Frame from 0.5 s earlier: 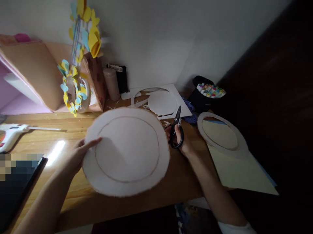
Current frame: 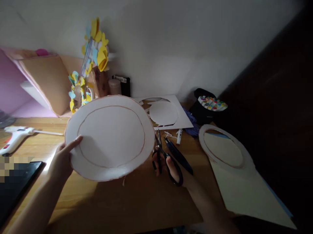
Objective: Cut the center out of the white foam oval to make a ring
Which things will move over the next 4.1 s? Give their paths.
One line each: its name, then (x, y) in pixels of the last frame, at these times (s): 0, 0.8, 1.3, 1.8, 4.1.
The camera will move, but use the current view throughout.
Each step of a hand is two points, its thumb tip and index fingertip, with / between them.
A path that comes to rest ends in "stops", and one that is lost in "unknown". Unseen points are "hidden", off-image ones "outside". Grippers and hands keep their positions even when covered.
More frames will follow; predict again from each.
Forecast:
white foam oval with a drawn inner outline: (110, 137) (113, 140) (113, 142) (111, 142) (116, 147)
left hand: (84, 139)/(85, 137) (89, 141)/(88, 138) (90, 142)/(90, 138) (87, 141)/(86, 139) (92, 142)/(92, 140)
right hand: (167, 157)/(153, 163) (165, 158)/(158, 163) (164, 158)/(158, 168) (166, 160)/(155, 167) (164, 157)/(160, 167)

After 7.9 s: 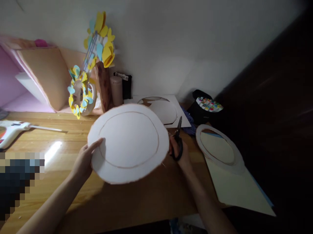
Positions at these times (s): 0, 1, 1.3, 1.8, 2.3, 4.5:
white foam oval with a drawn inner outline: (129, 142) (123, 162) (120, 171) (125, 171) (129, 171) (138, 136)
black scissors: (177, 138) (200, 164) stops
white foam ring: (219, 148) (236, 147) (242, 147) (116, 178) (120, 177) (133, 137)
left hand: (105, 141)/(105, 141) (104, 141)/(104, 133) (103, 137)/(104, 133) (103, 139)/(109, 139) (105, 144)/(111, 135) (111, 143)/(116, 146)

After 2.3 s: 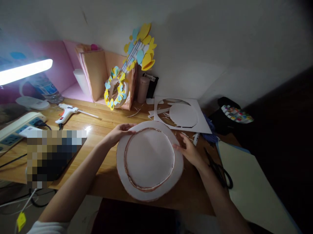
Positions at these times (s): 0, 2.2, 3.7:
white foam oval with a drawn inner outline: (150, 159) (161, 131) (158, 133)
white foam ring: (150, 159) (161, 131) (158, 131)
left hand: (136, 132)/(138, 126) (140, 132)/(142, 136) (132, 129)/(127, 140)
right hand: (173, 145)/(175, 135) (186, 138)/(183, 136) (183, 142)/(182, 137)

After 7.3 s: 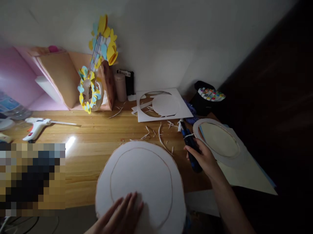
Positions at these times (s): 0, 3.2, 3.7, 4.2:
white foam oval with a drawn inner outline: (141, 189) (125, 161) stops
blue and black utility knife: (191, 146) (171, 137) stops

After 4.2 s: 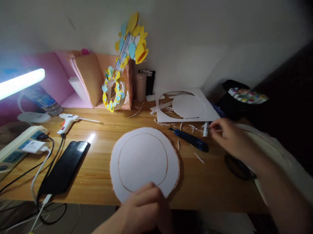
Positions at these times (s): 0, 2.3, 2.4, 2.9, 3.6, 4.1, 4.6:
white foam oval with a drawn inner outline: (144, 165) (144, 165) (144, 165) (144, 165) (153, 165) (151, 167) (146, 175)
white foam ring: (264, 151) (259, 148) (259, 148) (254, 124) (201, 118) stops
blue and black utility knife: (191, 140) (191, 140) (191, 140) (191, 140) (197, 142) (197, 155) (194, 152)
right hand: (207, 131)/(207, 128) (238, 135)/(234, 129) (241, 152)/(240, 146) (236, 143)/(234, 135) (197, 144)/(194, 134) (188, 145)/(186, 141) (183, 148)/(183, 140)

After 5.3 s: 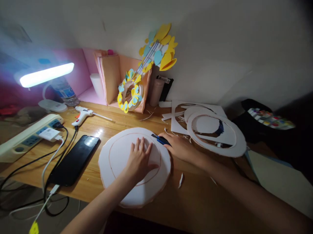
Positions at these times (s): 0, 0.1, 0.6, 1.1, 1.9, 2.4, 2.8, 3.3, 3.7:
white foam oval with a drawn inner outline: (135, 164) (135, 164) (135, 164) (135, 164) (135, 164) (135, 164) (135, 164) (140, 165) (145, 174)
blue and black utility knife: (166, 144) (165, 144) (164, 144) (164, 145) (163, 145) (163, 145) (164, 147) (172, 149) (177, 151)
right hand: (165, 145)/(157, 137) (164, 146)/(157, 138) (164, 145)/(156, 139) (164, 147)/(157, 140) (164, 145)/(156, 139) (165, 145)/(158, 141) (167, 146)/(160, 143) (171, 150)/(162, 144) (178, 153)/(168, 146)

